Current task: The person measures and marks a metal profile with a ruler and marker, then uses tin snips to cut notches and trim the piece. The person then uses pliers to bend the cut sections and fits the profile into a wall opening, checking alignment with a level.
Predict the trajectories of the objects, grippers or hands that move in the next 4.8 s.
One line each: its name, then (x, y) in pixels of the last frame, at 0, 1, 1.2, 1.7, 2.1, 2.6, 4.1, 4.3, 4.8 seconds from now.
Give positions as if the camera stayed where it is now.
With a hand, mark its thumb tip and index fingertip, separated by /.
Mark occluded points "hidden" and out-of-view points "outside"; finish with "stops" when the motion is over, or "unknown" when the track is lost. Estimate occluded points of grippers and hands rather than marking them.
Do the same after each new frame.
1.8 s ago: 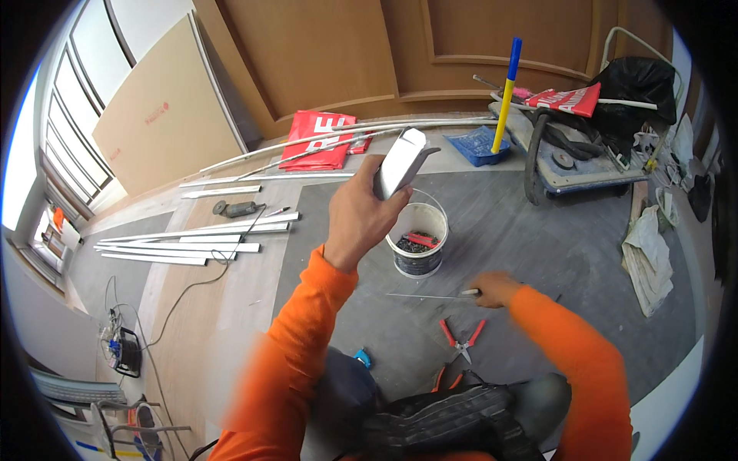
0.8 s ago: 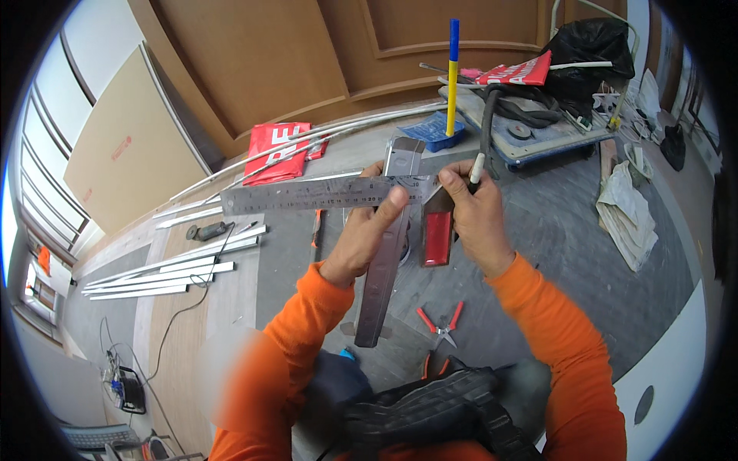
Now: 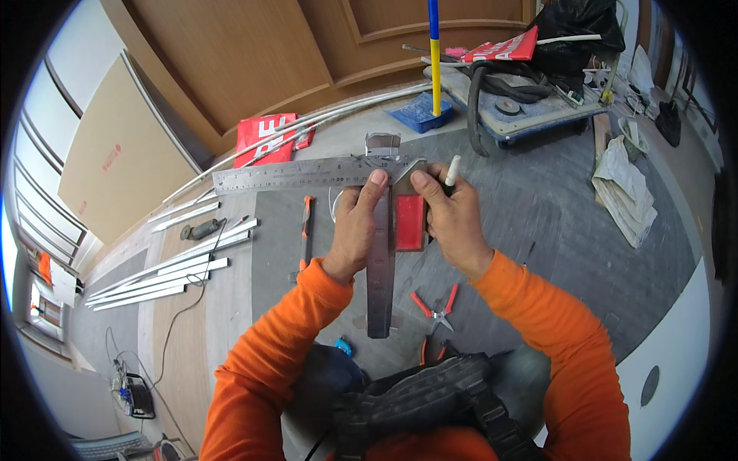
silver metal profile: (381, 236) (382, 241) (382, 244) (380, 238) (379, 237) (372, 236) (371, 249) (375, 249) (368, 233)
left hand: (379, 173)/(393, 196) (378, 175)/(392, 196) (379, 180)/(391, 206) (375, 171)/(386, 204) (377, 171)/(384, 204) (372, 176)/(371, 206) (390, 184)/(390, 191) (395, 186)/(392, 193) (373, 171)/(377, 177)
right hand: (418, 175)/(411, 182) (422, 177)/(417, 181) (424, 181)/(419, 184) (422, 173)/(416, 179) (422, 177)/(414, 181) (444, 160)/(427, 178) (435, 175)/(428, 164) (430, 181)/(424, 170) (435, 168)/(429, 177)

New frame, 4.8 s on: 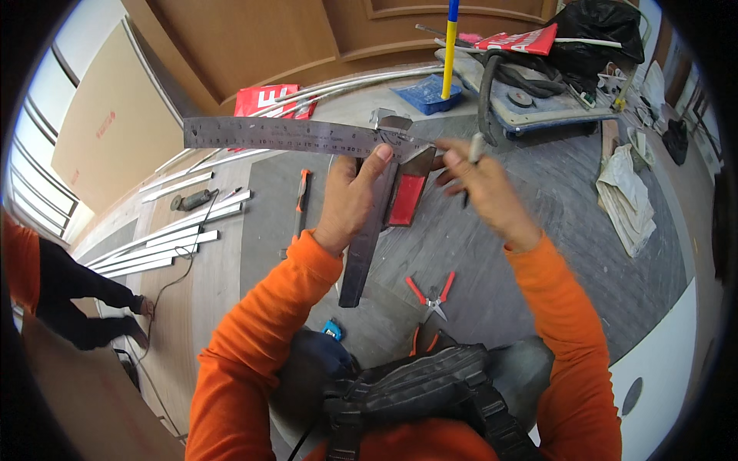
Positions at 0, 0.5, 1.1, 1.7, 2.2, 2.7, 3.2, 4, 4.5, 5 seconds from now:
steel try square with red handle: (334, 138) (355, 138) (350, 155) (349, 159) (347, 157) (350, 155) (348, 151) (345, 149) (340, 152) (351, 150)
black marker with white cap: (472, 167) (459, 174) (446, 178) (441, 179) (509, 164) (457, 174) (488, 165) (472, 176) (451, 177) (453, 174)
left hand: (385, 147)/(386, 154) (390, 148)/(384, 147) (381, 155)/(396, 159) (374, 160)/(386, 159) (389, 161)/(398, 162) (400, 167)/(414, 171) (394, 160)/(403, 170) (393, 162)/(403, 174) (391, 159)/(397, 166) (399, 168)/(391, 154)
right hand: (452, 151)/(443, 159) (434, 163)/(429, 166) (422, 171)/(426, 169) (419, 175)/(423, 171) (497, 143)/(479, 147) (432, 176)/(427, 157) (460, 160)/(455, 151) (454, 171)/(448, 163) (431, 169)/(430, 182) (430, 169)/(428, 169)

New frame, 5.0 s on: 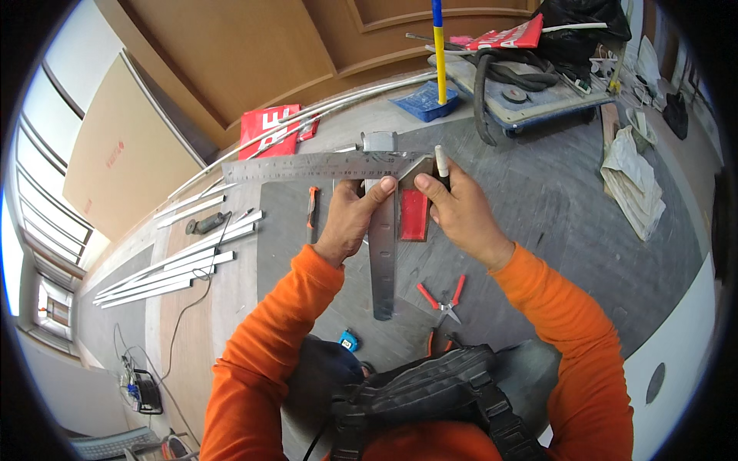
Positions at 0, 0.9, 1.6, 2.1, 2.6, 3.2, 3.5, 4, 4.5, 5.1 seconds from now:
black marker with white cap: (445, 179) (428, 194) (446, 185) (476, 174) (453, 188) (439, 190) stops
left hand: (391, 179)/(386, 166) (371, 180)/(378, 175) (400, 181)/(406, 185) (383, 173)/(388, 176) (394, 183)/(394, 183) (384, 172)/(390, 173) (384, 173)/(388, 173) stops
right hand: (421, 176)/(421, 176) (408, 193)/(415, 190) (424, 190)/(421, 167) (458, 165)/(452, 162) (429, 179)/(423, 186) (416, 188)/(413, 189) (417, 187)/(415, 190) (414, 189)/(411, 190) (416, 188)/(412, 186) (414, 189)/(409, 192)

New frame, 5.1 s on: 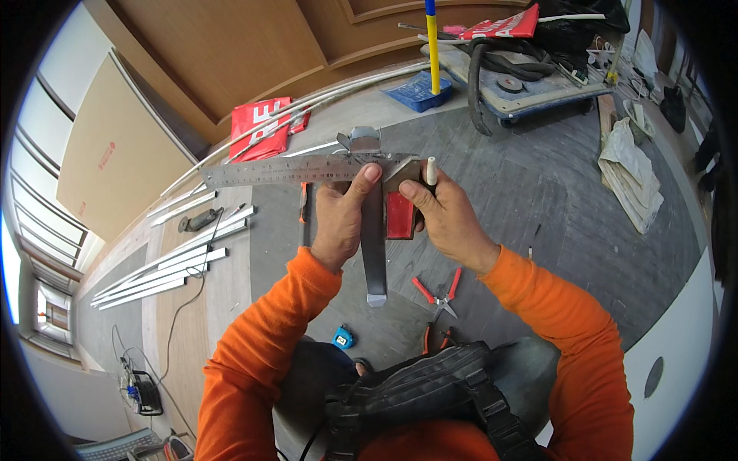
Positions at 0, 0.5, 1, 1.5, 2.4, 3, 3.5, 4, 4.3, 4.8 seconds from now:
silver metal profile: (372, 219) (372, 219) (370, 213) (371, 229) (366, 232) (367, 237) (361, 220) (366, 220) (362, 222) (365, 192)
black marker with white cap: (431, 186) (436, 187) (444, 187) (447, 170) (462, 167) (459, 173) (433, 191) (435, 191) (451, 170) (479, 177)
left hand: (373, 166)/(374, 163) (384, 170)/(382, 163) (391, 171)/(384, 160) (396, 174)/(395, 170) (391, 178)/(385, 170) (395, 176)/(394, 174) (360, 161)/(368, 170) (366, 164)/(368, 163) (382, 171)/(380, 166) (394, 174)/(389, 168)
right hand: (406, 182)/(401, 184) (411, 183)/(403, 180) (438, 165)/(427, 172) (427, 175)/(424, 155) (445, 166)/(436, 155) (437, 171)/(429, 160) (402, 194)/(405, 179) (403, 194)/(403, 184) (425, 170)/(420, 159) (451, 157)/(438, 150)

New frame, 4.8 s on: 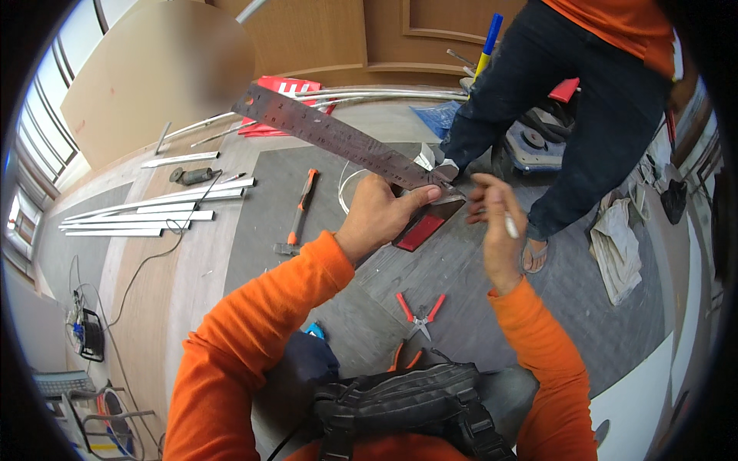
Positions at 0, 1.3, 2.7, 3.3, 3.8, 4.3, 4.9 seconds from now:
silver metal profile: (398, 198) (403, 197) (399, 235) (391, 238) (314, 282) (334, 276) (334, 276)
steel try square with red handle: (367, 152) (369, 153) (379, 164) (400, 179) (476, 264) (457, 299) (457, 299)
black marker with white cap: (506, 216) (501, 213) (489, 216) (466, 225) (503, 314) (485, 328) (434, 292)
left hand: (433, 190)/(425, 183) (430, 191)/(421, 186) (429, 203)/(418, 197) (425, 207)/(415, 205) (337, 298)/(359, 275) (354, 315)/(376, 296) (389, 293)/(386, 296)
right hand: (489, 191)/(476, 181) (490, 209)/(485, 194) (478, 218)/(472, 202) (454, 215)/(441, 220) (500, 296)/(493, 298) (471, 332)/(475, 335) (426, 301)/(432, 301)

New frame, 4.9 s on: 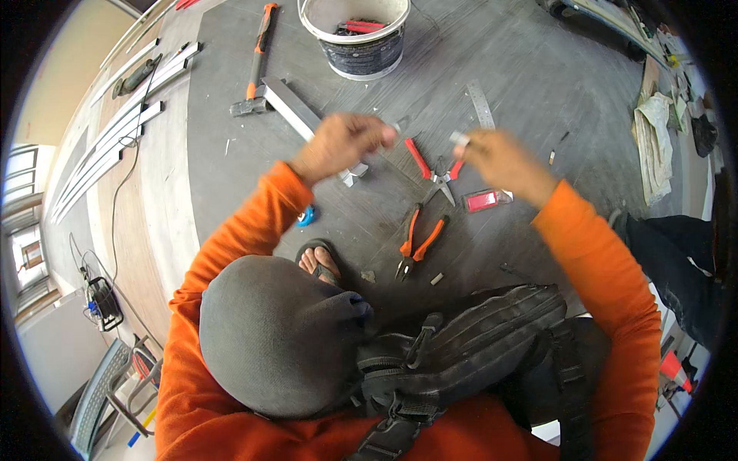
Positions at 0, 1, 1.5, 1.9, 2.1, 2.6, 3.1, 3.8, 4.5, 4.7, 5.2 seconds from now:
silver metal profile: (309, 127) (309, 127) (309, 127) (315, 132) (303, 123) outside hidden hidden hidden hidden hidden
black marker with white cap: (464, 142) (451, 95) (402, 13) hidden hidden hidden hidden hidden hidden hidden hidden
red-handled tin snips: (439, 177) (439, 177) (439, 177) (439, 177) (437, 172) (444, 93) (554, 19) outside outside outside hidden
left hand: (397, 144)/(392, 148) (393, 121)/(398, 109) (331, 72)/(315, 66) (325, 125)/(316, 140) (310, 125)/(306, 129) outside unknown
right hand: (454, 156)/(459, 154) (477, 72)/(452, 85) (402, 13)/(394, 9) (441, 171)/(414, 164) (445, 172)/(420, 163) (432, 109)/(414, 90) (488, 32)/(474, 35) (540, 2)/(515, 0) outside outside/(523, 16) outside/(530, 40)

